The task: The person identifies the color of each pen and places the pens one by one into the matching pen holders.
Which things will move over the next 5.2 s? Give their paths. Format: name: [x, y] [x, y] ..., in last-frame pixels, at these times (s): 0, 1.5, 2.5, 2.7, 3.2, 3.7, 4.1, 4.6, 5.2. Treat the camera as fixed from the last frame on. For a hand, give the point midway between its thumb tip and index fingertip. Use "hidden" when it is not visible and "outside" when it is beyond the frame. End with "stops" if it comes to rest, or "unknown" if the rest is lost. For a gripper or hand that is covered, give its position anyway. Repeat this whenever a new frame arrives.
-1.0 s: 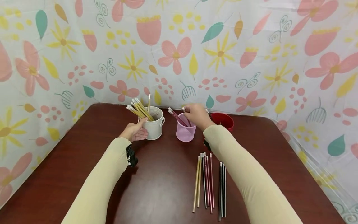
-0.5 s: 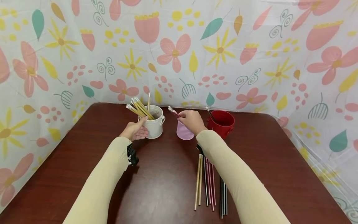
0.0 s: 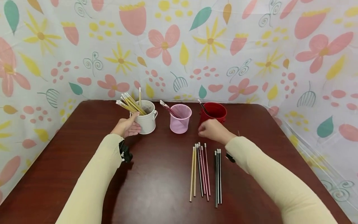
red pencil: [208, 169] [210, 156] [193, 86] [185, 96] [182, 108] [175, 112] hidden hidden hidden
right hand: [204, 133] [213, 146] [198, 82] [190, 91] [186, 108] [180, 113] [185, 113] [210, 149] [210, 158]

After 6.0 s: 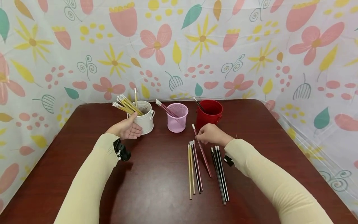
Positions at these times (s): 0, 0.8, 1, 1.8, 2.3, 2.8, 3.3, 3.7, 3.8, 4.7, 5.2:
red pencil: [202, 151] [190, 95] [185, 91] [173, 102] [171, 112] [169, 111] hidden hidden hidden hidden hidden
black pencil: [223, 173] [223, 173] [223, 173] [223, 173] [223, 173] [223, 173] [223, 173] [223, 173] [223, 173] [223, 166] [233, 130]
right hand: [205, 140] [197, 99] [193, 88] [176, 97] [177, 112] [176, 114] [202, 128] [223, 151] [226, 155] [223, 152] [229, 120]

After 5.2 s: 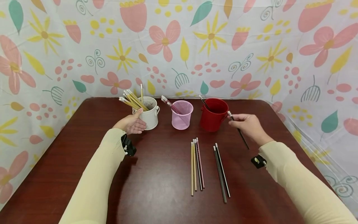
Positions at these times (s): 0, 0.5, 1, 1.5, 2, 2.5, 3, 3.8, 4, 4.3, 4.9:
black pencil: [239, 130] [231, 111] [223, 91] [211, 104] [207, 106] [209, 106] hidden hidden hidden hidden hidden
black pencil: [223, 170] [223, 170] [223, 170] [223, 170] [223, 170] [223, 170] [223, 170] [223, 170] [223, 170] [226, 160] [232, 113]

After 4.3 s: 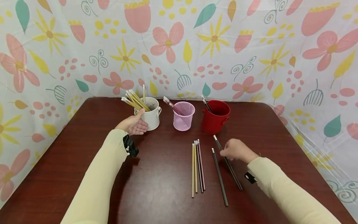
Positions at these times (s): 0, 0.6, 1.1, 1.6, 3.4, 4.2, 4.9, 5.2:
black pencil: [228, 162] [234, 114] [238, 72] [216, 94] hidden hidden hidden hidden
black pencil: [220, 177] [220, 177] [220, 177] [220, 177] [220, 177] [220, 177] [226, 153] [230, 141]
right hand: [232, 155] [237, 109] [242, 68] [220, 90] [221, 126] [219, 144] [221, 146] [225, 131]

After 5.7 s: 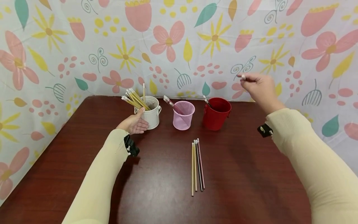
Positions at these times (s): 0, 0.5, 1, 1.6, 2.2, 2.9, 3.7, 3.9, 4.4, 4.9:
red pencil: [201, 164] [201, 164] [201, 164] [201, 164] [201, 164] [205, 157] [204, 92] [198, 87] [193, 86] [183, 106]
black pencil: [246, 78] [220, 95] [213, 107] [212, 105] hidden hidden hidden hidden hidden hidden
right hand: [243, 79] [222, 85] [215, 103] [217, 102] [209, 152] [209, 149] [207, 97] [205, 85] [198, 83] [188, 106]

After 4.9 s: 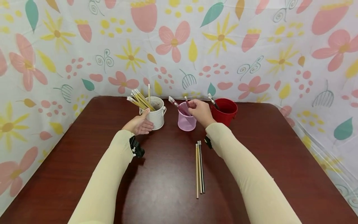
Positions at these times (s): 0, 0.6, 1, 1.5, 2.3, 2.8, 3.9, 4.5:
black pencil: [202, 167] [202, 167] [202, 167] [203, 166] [217, 125] [237, 82] [217, 107] hidden
right hand: [193, 107] [196, 112] [209, 151] [209, 156] [219, 116] [240, 72] [222, 104] [208, 137]

